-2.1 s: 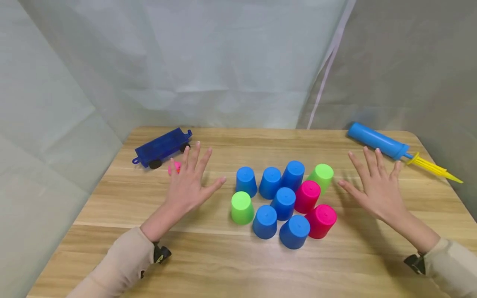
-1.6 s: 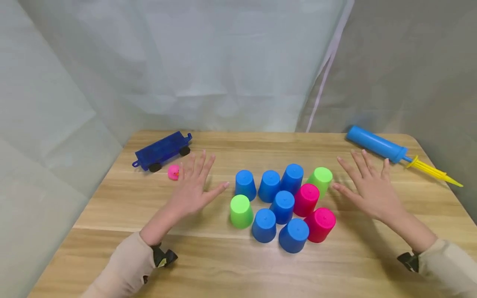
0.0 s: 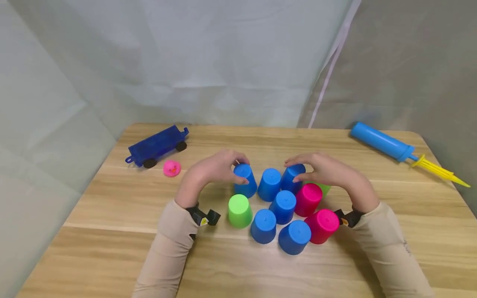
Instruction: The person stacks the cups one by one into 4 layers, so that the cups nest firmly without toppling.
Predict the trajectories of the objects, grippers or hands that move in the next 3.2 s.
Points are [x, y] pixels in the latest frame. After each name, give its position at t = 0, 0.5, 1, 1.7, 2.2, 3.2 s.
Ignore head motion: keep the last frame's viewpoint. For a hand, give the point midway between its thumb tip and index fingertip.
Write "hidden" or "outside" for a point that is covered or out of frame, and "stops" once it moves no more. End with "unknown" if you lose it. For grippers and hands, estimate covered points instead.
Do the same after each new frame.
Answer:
blue plastic cup: [245, 180] [246, 155] [243, 155] stops
blue plastic cup: [293, 177] [293, 177] [293, 177] [293, 177] [294, 179] [279, 154]
left hand: [241, 174] [240, 149] [238, 145] [255, 151] [268, 178] [270, 179]
right hand: [282, 175] [283, 175] [284, 175] [283, 175] [283, 176] [273, 153]

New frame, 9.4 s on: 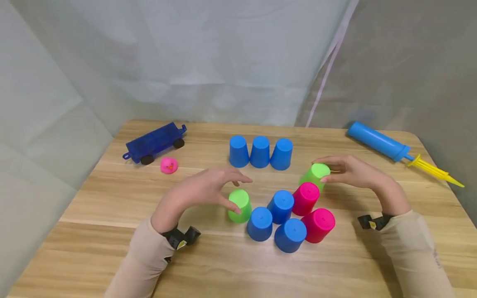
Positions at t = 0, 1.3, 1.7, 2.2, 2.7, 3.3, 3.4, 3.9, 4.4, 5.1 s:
green plastic cup: [316, 176] [312, 159] [307, 155] stops
green plastic cup: [239, 205] [241, 208] [241, 208] [241, 208] [241, 208] [240, 207] [241, 208] [240, 207] [237, 204] [245, 185]
left hand: [238, 197] [235, 207] [235, 208] [236, 209] [236, 209] [236, 209] [236, 208] [236, 208] [234, 203] [236, 178]
right hand: [310, 174] [307, 150] [301, 146] [298, 148] [305, 144] [306, 173] [303, 179] [298, 197] stops

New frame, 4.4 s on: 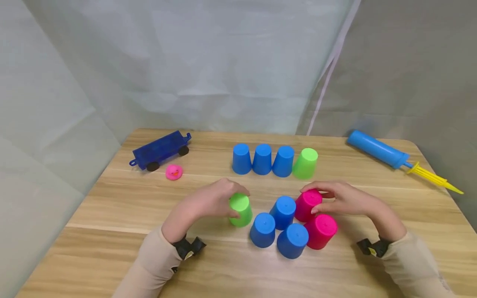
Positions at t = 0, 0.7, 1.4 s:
green plastic cup: [240, 209] [248, 190] [251, 142]
left hand: [237, 208] [239, 183] [242, 135]

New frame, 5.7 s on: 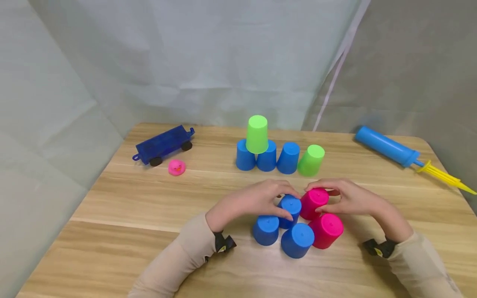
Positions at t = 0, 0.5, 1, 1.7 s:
magenta plastic cup: [314, 203] [314, 203] [311, 179] [293, 145]
right hand: [305, 201] [304, 201] [306, 179] [286, 140]

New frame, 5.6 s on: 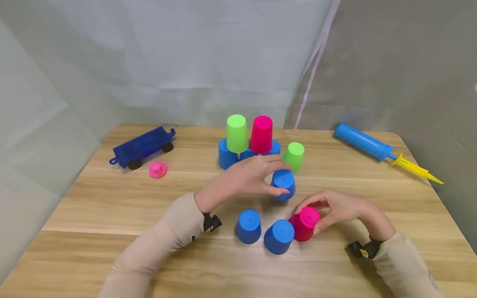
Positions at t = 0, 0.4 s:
blue plastic cup: [283, 185] [295, 160]
left hand: [282, 184] [293, 160]

